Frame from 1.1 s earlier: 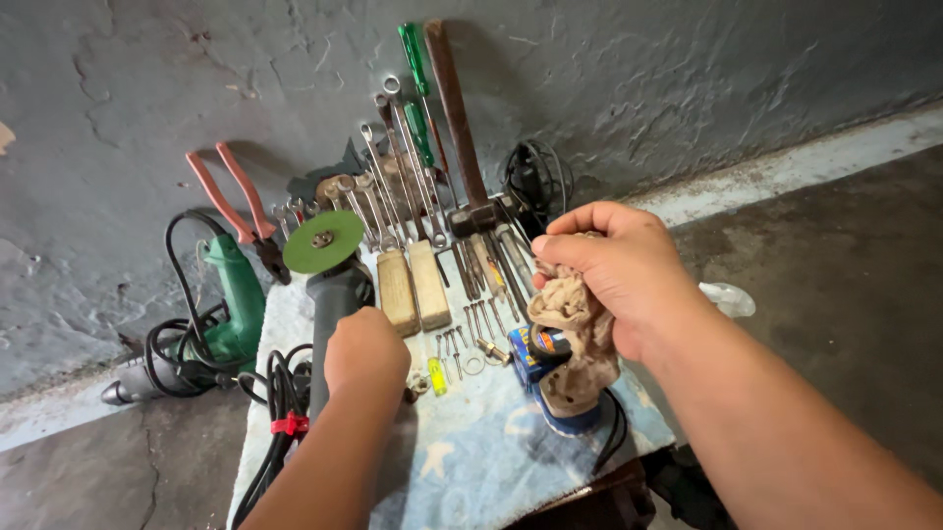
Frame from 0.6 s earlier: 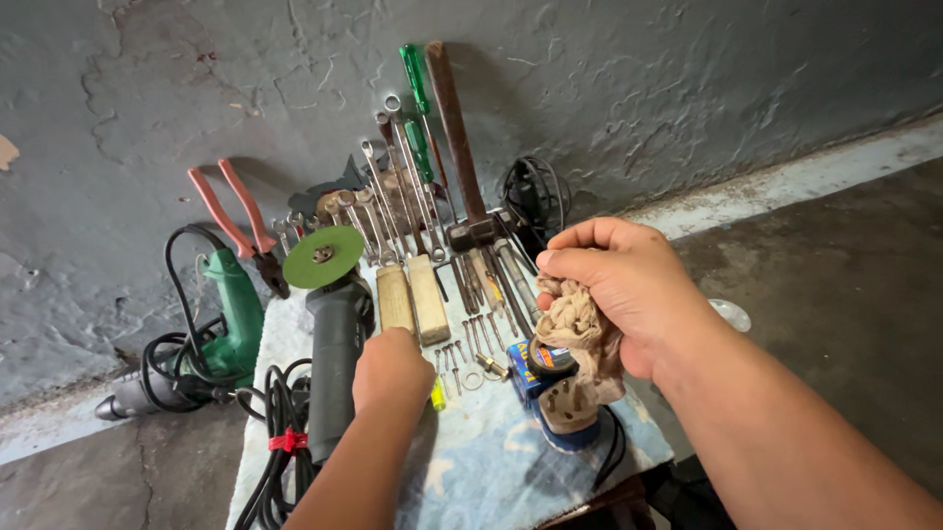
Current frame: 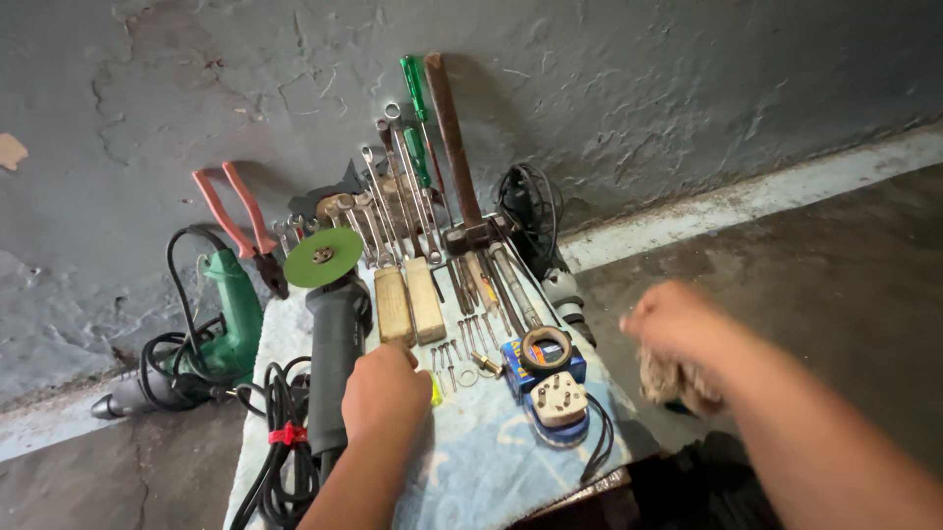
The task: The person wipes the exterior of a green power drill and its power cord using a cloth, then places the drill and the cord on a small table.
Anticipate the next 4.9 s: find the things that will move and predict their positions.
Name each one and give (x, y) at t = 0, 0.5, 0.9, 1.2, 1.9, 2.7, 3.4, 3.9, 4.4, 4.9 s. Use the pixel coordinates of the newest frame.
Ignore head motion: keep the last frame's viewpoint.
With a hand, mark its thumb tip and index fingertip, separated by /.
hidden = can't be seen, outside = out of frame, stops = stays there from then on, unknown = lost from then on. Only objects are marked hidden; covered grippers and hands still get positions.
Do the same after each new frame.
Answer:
beige cloth rag: (675, 377) (669, 473) stops
left hand: (418, 377)/(409, 366) (468, 393)/(457, 359) (460, 356)/(466, 353) (458, 357)/(468, 355) (492, 413)/(509, 397) (507, 415)/(505, 389) (482, 421)/(464, 411) (545, 430)/(520, 379) (560, 448)/(525, 381) outside/(410, 497)
right hand: (619, 322)/(635, 330) (605, 330)/(624, 320) (550, 322)/(553, 314) (553, 315)/(555, 310) (552, 322)/(552, 314) (548, 331)/(546, 320) (547, 352)/(543, 341) (598, 416)/(596, 382) (584, 415)/(594, 386) (538, 465)/(538, 443)

